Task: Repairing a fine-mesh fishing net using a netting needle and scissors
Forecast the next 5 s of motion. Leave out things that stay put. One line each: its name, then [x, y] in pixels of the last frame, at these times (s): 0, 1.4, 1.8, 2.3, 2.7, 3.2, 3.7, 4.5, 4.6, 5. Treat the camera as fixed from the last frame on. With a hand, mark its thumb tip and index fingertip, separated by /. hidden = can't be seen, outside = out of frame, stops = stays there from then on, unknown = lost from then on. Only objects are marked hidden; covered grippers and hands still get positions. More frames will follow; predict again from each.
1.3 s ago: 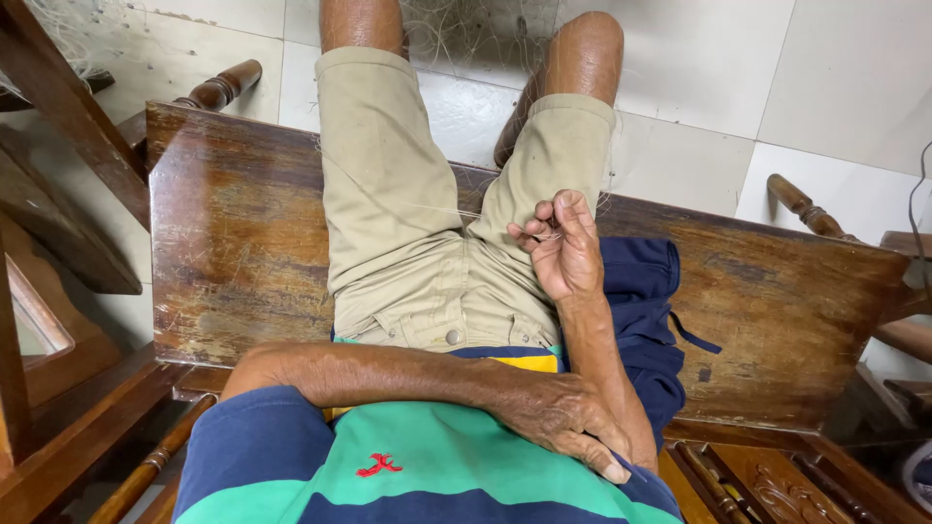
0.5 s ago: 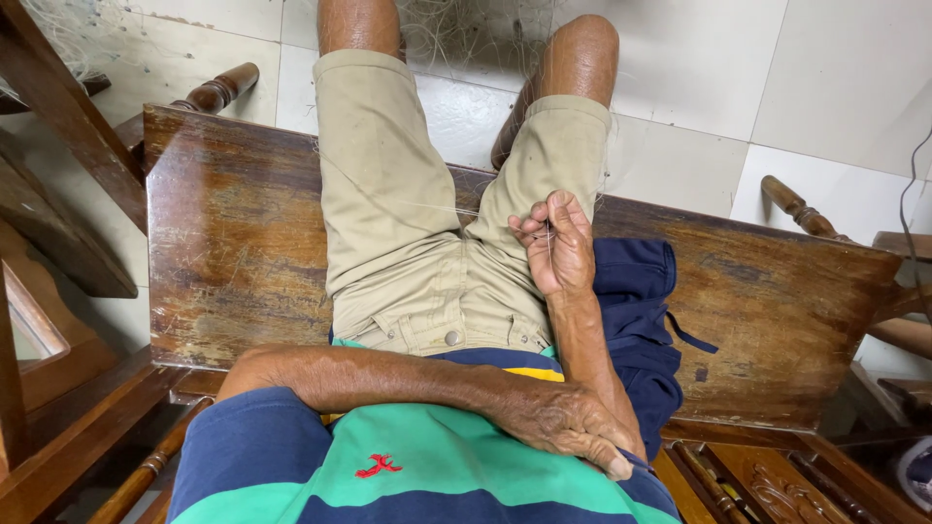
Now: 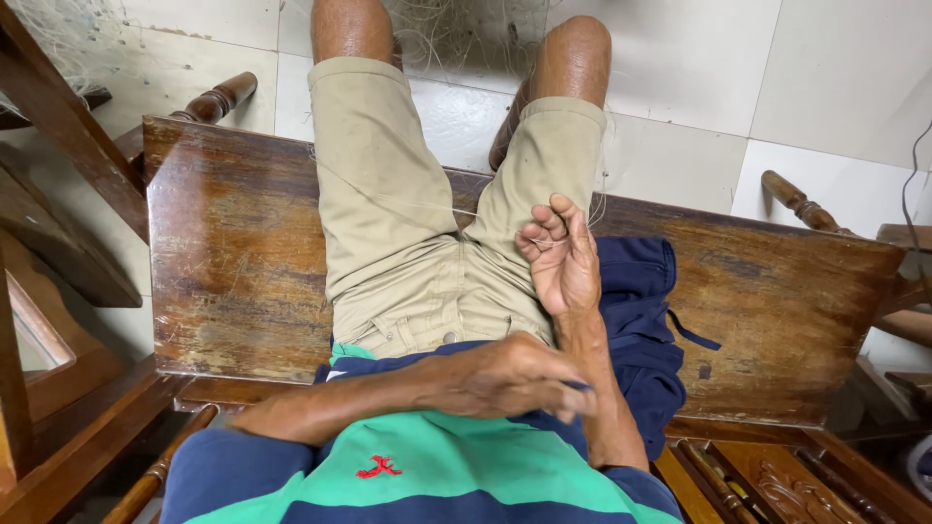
red-handled scissors: hidden outside outside outside outside [312, 248] [393, 253] [485, 270] [503, 250] [501, 237]
blue netting needle: [577, 386] [215, 167] [267, 171] [247, 168] [269, 177] [295, 187] [347, 194] [369, 189] [284, 156] [258, 72]
thin nylon net line: [507, 227] [394, 225] hidden hidden hidden hidden hidden hidden hidden hidden
left hand: [586, 407]/[571, 418] [218, 163]/[260, 173] [192, 152]/[250, 179] [113, 176]/[170, 180] [154, 163]/[196, 158] [315, 203]/[331, 197] [394, 210]/[399, 206] [410, 207]/[420, 183] [318, 164]/[346, 143] [304, 88]/[358, 73]
right hand: [578, 215]/[554, 200] [423, 186]/[421, 166] outside [0, 180]/outside outside [297, 304]/[287, 287] [430, 295]/[417, 268] [489, 340]/[454, 277] [509, 303]/[480, 255] [516, 274]/[483, 252]

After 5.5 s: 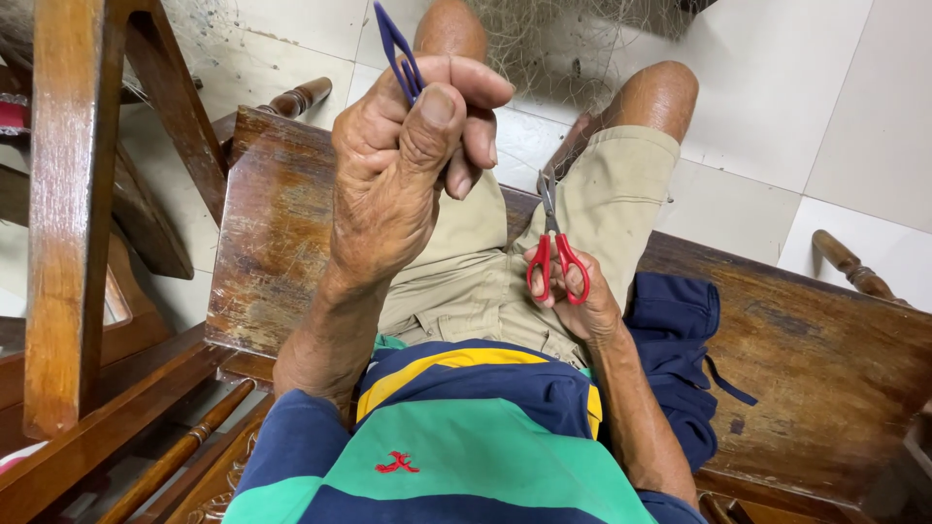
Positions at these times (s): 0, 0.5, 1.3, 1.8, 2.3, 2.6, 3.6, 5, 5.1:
red-handled scissors: [553, 237] [550, 234] [545, 229] [543, 230] [529, 270] [607, 259] [583, 242] outside outside
blue netting needle: [409, 79] [413, 95] [411, 100] [412, 107] [176, 117] [122, 127] [474, 196] [33, 66] [34, 56]
left hand: [448, 92]/[500, 93] [452, 110]/[503, 111] [446, 118]/[499, 120] [443, 122]/[497, 128] [232, 125]/[295, 111] [193, 121]/[214, 105] [497, 198]/[500, 189] [71, 56]/[55, 64] [66, 57]/[52, 65]
right hand: [572, 272]/[527, 254] [569, 263]/[524, 247] [560, 259]/[519, 244] [556, 259]/[519, 246] [532, 300]/[511, 279] [605, 298]/[580, 259] [539, 262]/[573, 219] [586, 229]/[582, 205] [588, 227]/[583, 205]

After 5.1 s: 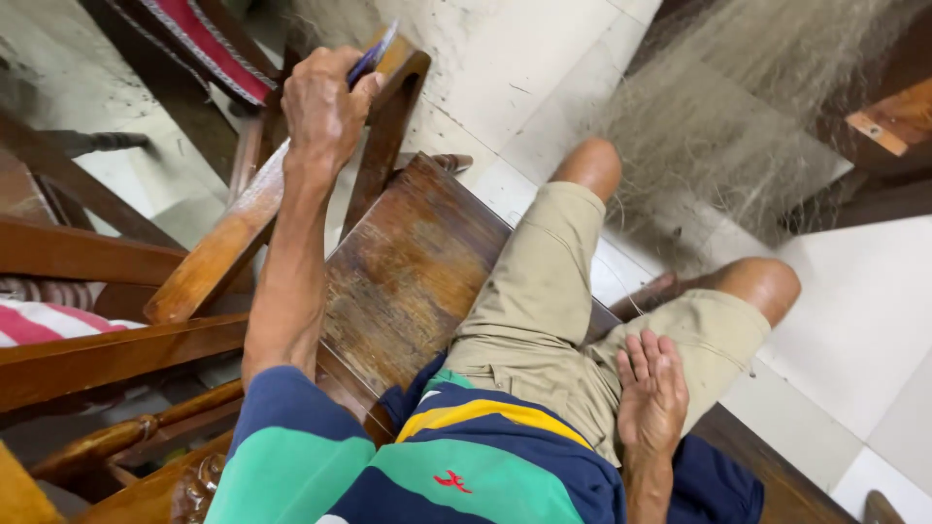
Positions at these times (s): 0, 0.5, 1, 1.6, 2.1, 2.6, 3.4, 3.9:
red-handled scissors: [382, 45] [406, 106] stops
blue netting needle: [361, 64] [341, 67] [464, 177] [612, 309] [580, 227] [584, 256] [605, 282] [503, 240]
thin nylon net line: hidden hidden [663, 332] [649, 325] [636, 317] [628, 316] [630, 342] [699, 337]
left hand: [377, 72]/[365, 73] [363, 82]/[344, 74] unknown
right hand: [665, 357]/[663, 338] [680, 351]/[673, 333] [703, 343]/[693, 330] [728, 380]/[710, 374] [735, 375]/[735, 374] [759, 386]/[777, 364] [697, 363]/[704, 339] [727, 342]/[732, 332]

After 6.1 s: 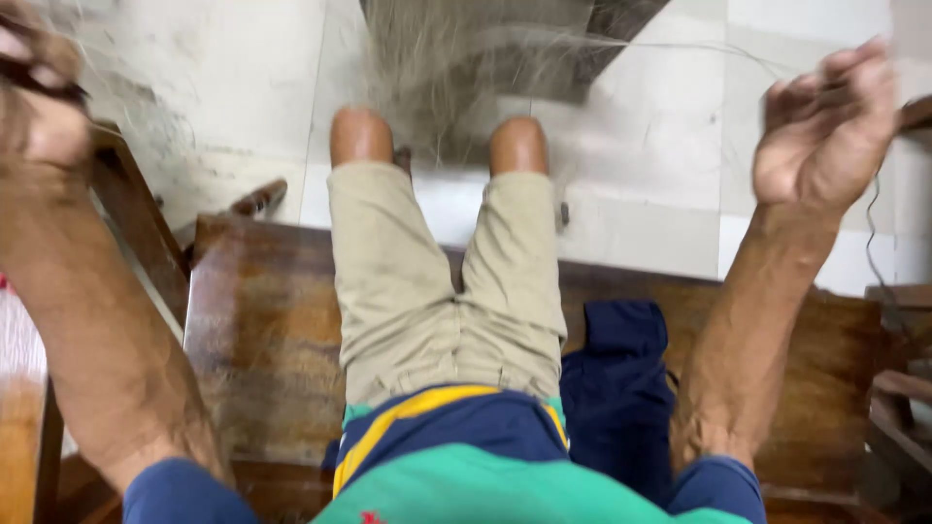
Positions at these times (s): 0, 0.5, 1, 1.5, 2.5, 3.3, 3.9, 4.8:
blue netting needle: hidden [125, 134] [194, 249] [260, 246] [507, 218] [391, 186] [301, 230] [351, 273]
thin nylon net line: [714, 49] [663, 234] [467, 239] [643, 229] [600, 246] [580, 252] [575, 247] [474, 270]
left hand: outside/[4, 23] [158, 126]/[167, 127] [216, 237]/[223, 236] [285, 244]/[284, 235] [551, 220]/[561, 213] [429, 163]/[438, 179] [311, 205]/[337, 205] [384, 249]/[398, 263]
right hand: [863, 74]/[858, 80] [699, 201]/[695, 209] [750, 200]/[749, 207] [839, 210]/[833, 203] [654, 243]/[650, 238] [625, 235]/[619, 243] [618, 242]/[611, 247] [519, 252]/[520, 252]

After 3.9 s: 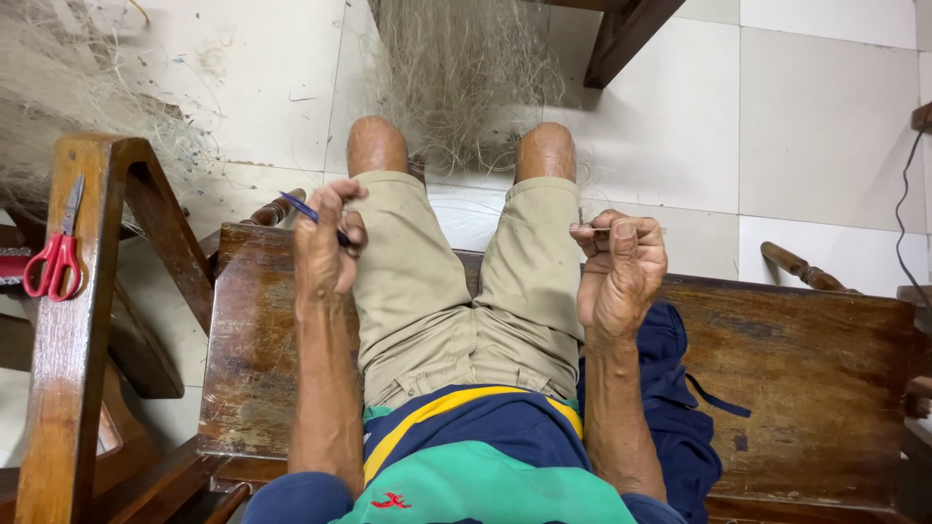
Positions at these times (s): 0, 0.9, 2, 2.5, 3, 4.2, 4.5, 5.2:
blue netting needle: [313, 217] [359, 256] [117, 222] [154, 220] [154, 224] [172, 197] [170, 196] [230, 183]
thin nylon net line: [582, 230] [481, 254] [444, 219] [462, 255] [458, 255] [467, 256] [465, 256] [471, 271]
left hand: [322, 192]/[348, 193] [392, 232]/[406, 247] [121, 189]/[144, 193] [171, 190]/[192, 201] [177, 193]/[194, 202] [193, 170]/[209, 183] [197, 172]/[207, 178] [254, 174]/[256, 172]
right hand: [626, 224]/[620, 229] [526, 235]/[527, 235] [739, 224]/[723, 225] [698, 259]/[690, 253] [711, 258]/[699, 249] [669, 262]/[662, 260] [649, 259]/[652, 253] [615, 257]/[611, 251]

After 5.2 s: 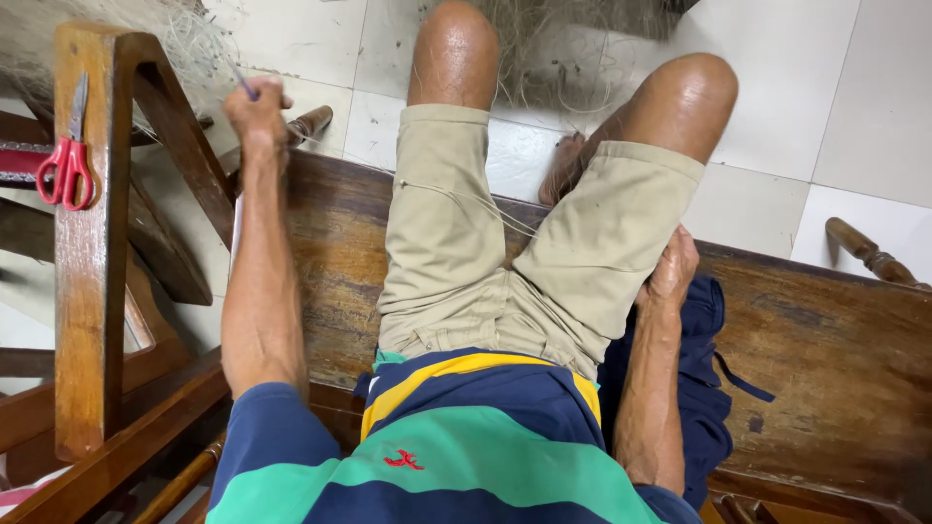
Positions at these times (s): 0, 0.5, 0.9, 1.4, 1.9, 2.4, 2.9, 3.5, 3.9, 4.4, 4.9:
blue netting needle: [249, 90] [320, 99] [224, 136] [460, 208] [429, 206] [441, 210] [441, 210] [452, 200] [454, 201] [451, 211] [453, 214]
left hand: [274, 82]/[277, 80] [346, 97]/[344, 94] [265, 111]/[265, 108] [480, 192]/[492, 191] [460, 190]/[467, 191] [471, 196]/[479, 199] [470, 195]/[478, 197] [477, 183]/[486, 183] [478, 184]/[487, 185] [477, 198]/[485, 198] [480, 200]/[486, 201]
right hand: [666, 218]/[662, 210] [690, 221]/[688, 213] [708, 242]/[718, 231] [568, 264]/[537, 257] [548, 229]/[533, 220] [565, 219]/[553, 216] [580, 212]/[569, 204] [564, 215]/[547, 194] [551, 213]/[536, 197] [528, 206]/[521, 196] [527, 201]/[522, 198]

